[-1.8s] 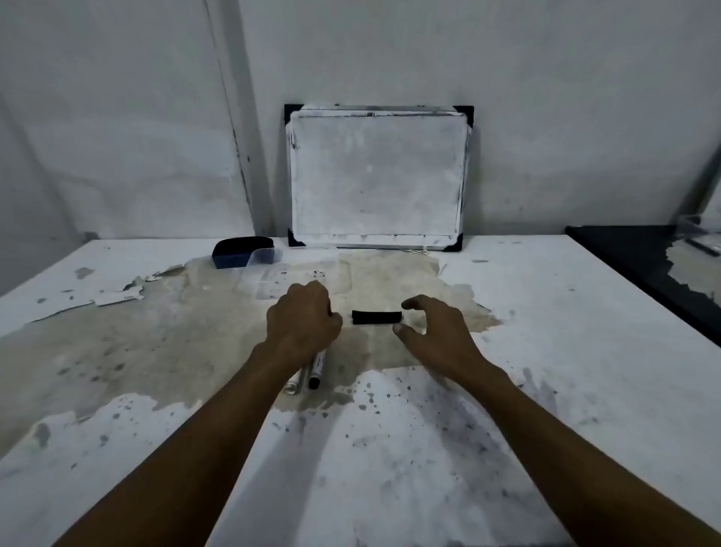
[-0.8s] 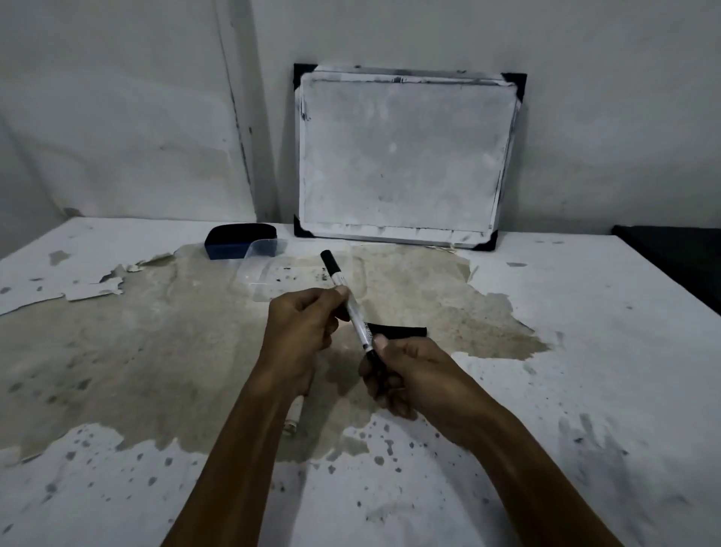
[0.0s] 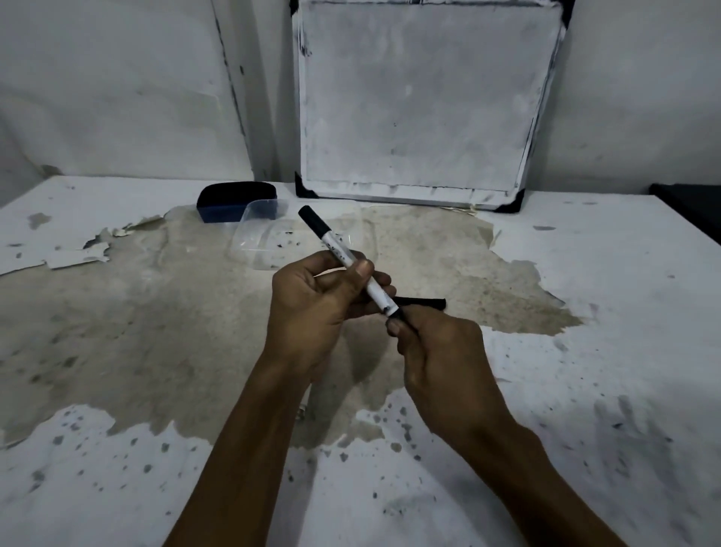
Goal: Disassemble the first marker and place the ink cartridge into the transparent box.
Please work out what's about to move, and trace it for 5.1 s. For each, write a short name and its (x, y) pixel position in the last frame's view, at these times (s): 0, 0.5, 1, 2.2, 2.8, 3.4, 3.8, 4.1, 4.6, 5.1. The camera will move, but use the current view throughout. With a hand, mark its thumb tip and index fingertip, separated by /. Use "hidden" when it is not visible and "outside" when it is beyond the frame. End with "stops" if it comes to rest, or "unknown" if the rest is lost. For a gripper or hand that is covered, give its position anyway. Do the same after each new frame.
white marker with black cap: (349, 262) (358, 263) (362, 267) (355, 281) (332, 269) (208, 252) (199, 253) (204, 241) (307, 270) (343, 283)
small black end cap: (401, 319) hidden hidden (444, 339) (361, 318) stops
thin black-and-white ink cartridge: hidden hidden hidden hidden (385, 328) (328, 288) (290, 226) (297, 245) (305, 246) (305, 246)
black ink cartridge: (418, 306) (418, 306) (418, 306) (418, 306) (418, 306) (418, 306) (418, 306) (418, 306) (418, 306) (393, 310)
left hand: (367, 265)/(371, 264) (374, 271)/(378, 266) (372, 274)/(380, 267) (379, 296)/(362, 290) (354, 272)/(353, 275) (228, 237)/(237, 248) (223, 244)/(219, 250) (237, 244)/(231, 222) (252, 232)/(334, 246) (339, 294)/(357, 278)
right hand: (396, 315)/(384, 328) (396, 319)/(391, 355) (393, 327)/(377, 358) (427, 328)/(437, 331) (390, 335)/(398, 311) (341, 297)/(344, 291) (319, 218)/(310, 204) (315, 228)/(312, 218) (399, 257)/(400, 255) (395, 304)/(395, 299)

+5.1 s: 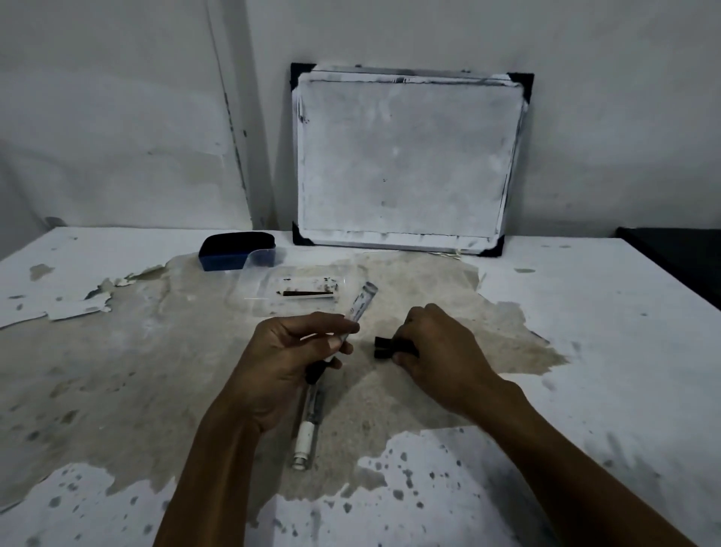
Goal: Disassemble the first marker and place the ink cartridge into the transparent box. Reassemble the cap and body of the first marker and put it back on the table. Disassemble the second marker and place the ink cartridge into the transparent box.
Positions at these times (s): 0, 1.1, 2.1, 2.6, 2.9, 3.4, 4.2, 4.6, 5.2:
white marker with black cap: (344, 332) (341, 323) (366, 346) (371, 361) (376, 378) (398, 379) (524, 352) (527, 359) (578, 421)
small black end cap: (369, 371) (369, 371) (427, 378) (431, 335) (439, 359) (451, 374) (510, 389) (532, 394) (524, 404)
black ink cartridge: (389, 353) (394, 264) hidden hidden hidden hidden hidden hidden hidden
left hand: (339, 341)/(356, 326) (335, 338)/(352, 323) (353, 352)/(363, 336) (357, 367)/(369, 351) (359, 376)/(374, 361) (375, 375)/(396, 368) (327, 339)/(312, 338) (334, 357)/(309, 351) (350, 196)/(316, 168)
right hand: (391, 348)/(391, 342) (402, 258)/(408, 233) (421, 374)/(430, 363) (435, 336)/(429, 317) (426, 361)/(420, 344) (441, 369)/(439, 357) (516, 364)/(533, 383) (506, 368)/(530, 375) (446, 231)/(466, 207)

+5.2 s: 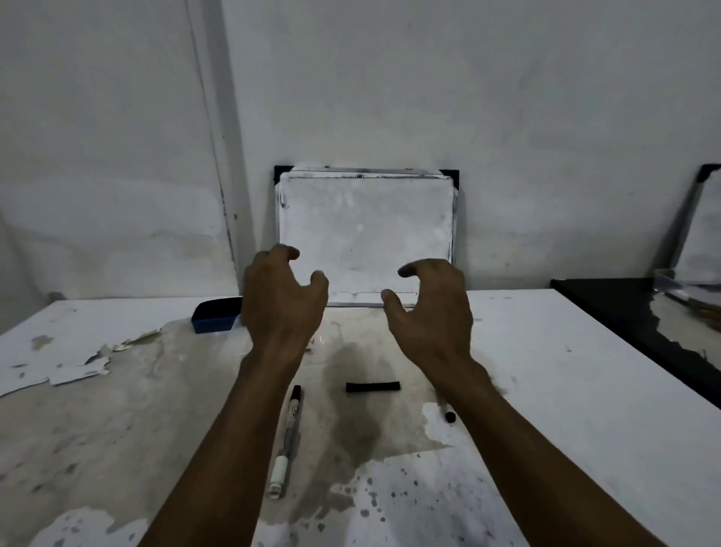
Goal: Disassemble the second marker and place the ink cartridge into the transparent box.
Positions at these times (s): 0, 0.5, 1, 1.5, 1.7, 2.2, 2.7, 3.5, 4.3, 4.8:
worn gray-white marker with black cap: (287, 440) (287, 440) (287, 440) (298, 419) (300, 391) (291, 387) (276, 414) (269, 374) (287, 403) (274, 397)
small white end plug: (275, 492) (275, 492) (275, 492) (307, 469) (332, 422) (345, 423) (357, 425) (382, 432) stops
left hand: (317, 268)/(293, 249) (316, 264)/(309, 260) (309, 343)/(285, 336) (305, 383)/(301, 406) (294, 360)/(301, 372) (315, 380)/(320, 369) (308, 390)/(310, 401) (299, 351)/(291, 349) (311, 395)/(303, 396) (299, 380)/(294, 387)
right hand: (387, 290)/(401, 272) (376, 293)/(378, 285) (387, 338)/(401, 315) (373, 394)/(383, 412) (347, 397)/(337, 448) (336, 408)/(335, 443) (351, 428)/(361, 431) (378, 427)/(389, 413) (362, 439)/(372, 415) (352, 425)/(358, 402)

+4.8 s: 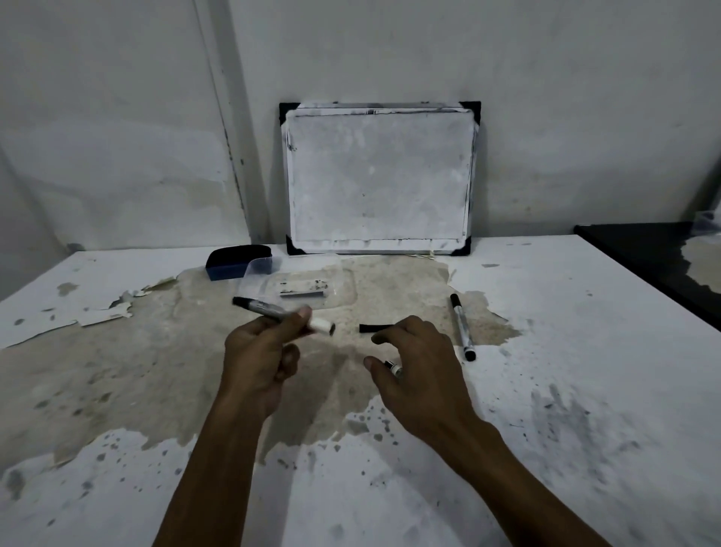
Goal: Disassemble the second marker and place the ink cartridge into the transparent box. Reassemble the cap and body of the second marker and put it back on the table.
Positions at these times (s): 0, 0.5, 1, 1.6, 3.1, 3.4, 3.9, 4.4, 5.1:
worn gray-white marker with black cap: (284, 316) (290, 323) (297, 334) (224, 317) (242, 322) (246, 326) (245, 329) (245, 331) (270, 331)
black ink cartridge: hidden hidden (344, 351) (333, 317) (301, 280) stops
black ink cartridge: (380, 328) (380, 328) (380, 328) hidden (373, 327) (336, 290) (301, 297) (283, 301) hidden
left hand: (313, 318)/(308, 324) (312, 320)/(310, 331) (318, 326)/(313, 340) (250, 304)/(250, 312) (262, 315)/(268, 319) (263, 315)/(267, 319) (263, 315)/(271, 319) (260, 315)/(277, 316) (295, 324)/(299, 329)
right hand: (366, 359)/(371, 338) (366, 362)/(371, 344) (339, 369)/(353, 343) (353, 323)/(357, 320) (376, 326)/(374, 323) (344, 288)/(341, 282) (315, 299)/(312, 292) (283, 320)/(309, 277) (365, 343)/(375, 323)

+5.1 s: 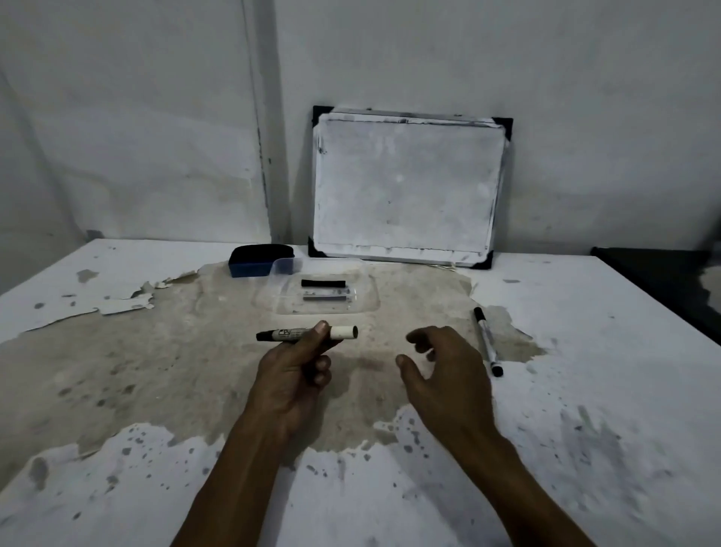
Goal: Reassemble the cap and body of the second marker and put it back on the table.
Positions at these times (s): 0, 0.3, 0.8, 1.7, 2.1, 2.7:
worn gray-white marker with black cap: (306, 334) (311, 338) (324, 342) (375, 348) (441, 347) (474, 341)
small white end plug: (418, 374) (417, 372) (378, 354) (394, 391) (444, 386) (480, 378)
left hand: (329, 328)/(332, 333) (336, 333)/(336, 335) (346, 339)/(349, 343) (391, 354)/(389, 361) (462, 352)/(441, 341) (483, 328)/(469, 339)
right hand: (398, 351)/(408, 332) (415, 369)/(415, 365) (371, 359)/(373, 341) (390, 386)/(399, 383) (490, 340)/(500, 336) (486, 343)/(484, 344)

